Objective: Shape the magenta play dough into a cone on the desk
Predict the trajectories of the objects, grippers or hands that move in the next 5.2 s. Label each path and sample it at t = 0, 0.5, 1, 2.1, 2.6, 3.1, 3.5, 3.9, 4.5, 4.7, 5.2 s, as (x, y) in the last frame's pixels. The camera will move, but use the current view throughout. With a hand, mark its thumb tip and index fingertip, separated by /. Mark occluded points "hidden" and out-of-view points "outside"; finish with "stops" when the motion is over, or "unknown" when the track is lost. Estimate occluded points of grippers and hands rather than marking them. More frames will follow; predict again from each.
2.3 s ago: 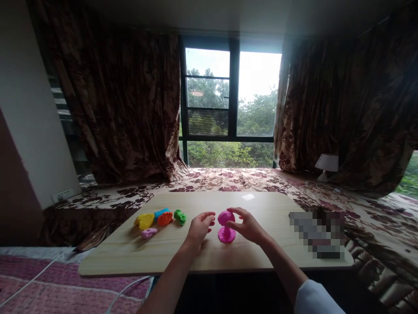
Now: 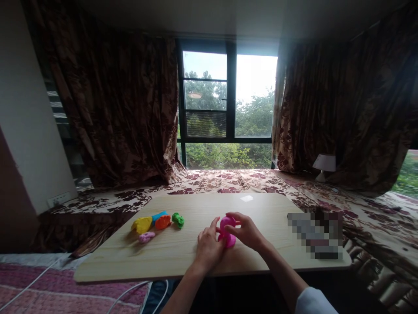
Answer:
magenta play dough cap: (227, 224) (230, 244) (236, 264) (236, 286) (237, 295) (234, 293) (234, 289) (236, 288) (234, 293) (237, 290) (236, 289)
left hand: (226, 233)/(222, 217) (226, 247)/(228, 229) (232, 261)/(237, 251) unknown
right hand: (227, 227)/(226, 214) (240, 234)/(226, 232) (307, 227)/(302, 217) (250, 274)/(246, 273) (250, 281)/(244, 284) (248, 285)/(242, 284) (254, 280)/(245, 276) (251, 288)/(243, 283) (249, 290)/(240, 277) (255, 288)/(247, 286) (251, 285)/(244, 285)

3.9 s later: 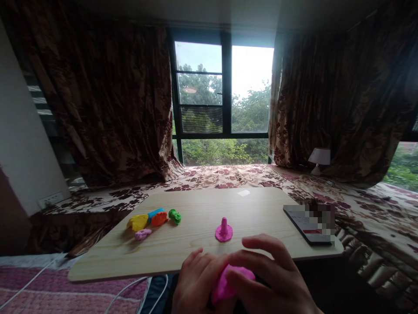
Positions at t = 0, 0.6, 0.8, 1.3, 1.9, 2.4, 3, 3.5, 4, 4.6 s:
left hand: (230, 281)/(231, 260) (233, 287)/(235, 258) (237, 286)/(237, 261) (235, 281)/(236, 258) (228, 281)/(232, 259) (231, 280)/(232, 258) (232, 278)/(236, 258) (235, 282)/(240, 261) (237, 283)/(243, 261) (239, 279)/(243, 262)
right hand: (243, 282)/(235, 278) (242, 284)/(232, 271) (247, 281)/(239, 280) (244, 279)/(236, 280) (245, 282)/(235, 274) (246, 275)/(235, 267) (246, 272)/(237, 271) (244, 274)/(235, 275) (243, 276)/(236, 276) (242, 276)/(230, 271)

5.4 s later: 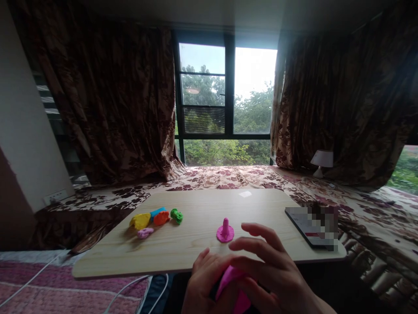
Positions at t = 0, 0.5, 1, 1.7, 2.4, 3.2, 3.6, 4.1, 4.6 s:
magenta play dough cap: (233, 287) (236, 292) (235, 290) (236, 289) (235, 288) (232, 278) (231, 280) (235, 286) (233, 282)
left hand: (241, 277)/(244, 260) (242, 286)/(246, 278) (247, 287)/(250, 266) (246, 278)/(249, 270) (245, 280)/(246, 266) (237, 277)/(240, 256) (236, 275)/(241, 254) (236, 280)/(242, 263) (235, 273)/(236, 257)
right hand: (244, 282)/(235, 266) (244, 282)/(234, 281) (247, 275)/(234, 268) (239, 290)/(231, 276) (246, 277)/(237, 272) (247, 272)/(235, 263) (243, 271)/(233, 266) (242, 279)/(233, 271) (244, 279)/(232, 255)

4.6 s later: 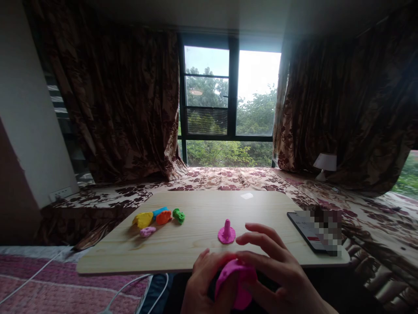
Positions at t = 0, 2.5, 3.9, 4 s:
left hand: (237, 273)/(238, 258) (241, 277)/(242, 259) (242, 280)/(241, 255) (242, 280)/(241, 255)
right hand: (246, 280)/(236, 255) (252, 268)/(239, 267) (249, 278)/(237, 267) (248, 278)/(236, 268)

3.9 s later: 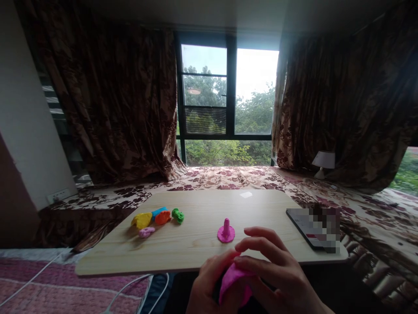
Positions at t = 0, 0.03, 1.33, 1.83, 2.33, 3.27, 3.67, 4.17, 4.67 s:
magenta play dough cap: (235, 283) (234, 283) (240, 291) (238, 281) (236, 289) (240, 292) (237, 281) stops
right hand: (247, 277)/(235, 266) (247, 277)/(234, 268) (244, 282)/(232, 275) (243, 283)/(230, 263) (242, 289)/(232, 278) (250, 276)/(242, 274) (246, 284)/(238, 264) (249, 284)/(239, 266) (253, 280)/(242, 267)

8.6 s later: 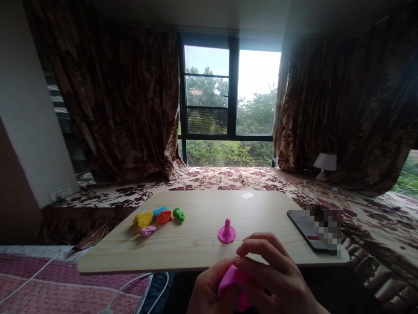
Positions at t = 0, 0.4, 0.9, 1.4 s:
left hand: (245, 279)/(252, 267) (243, 269)/(247, 256) unknown
right hand: (247, 278)/(236, 272) (248, 276)/(240, 254) (251, 276)/(239, 269) (246, 279)/(238, 280)

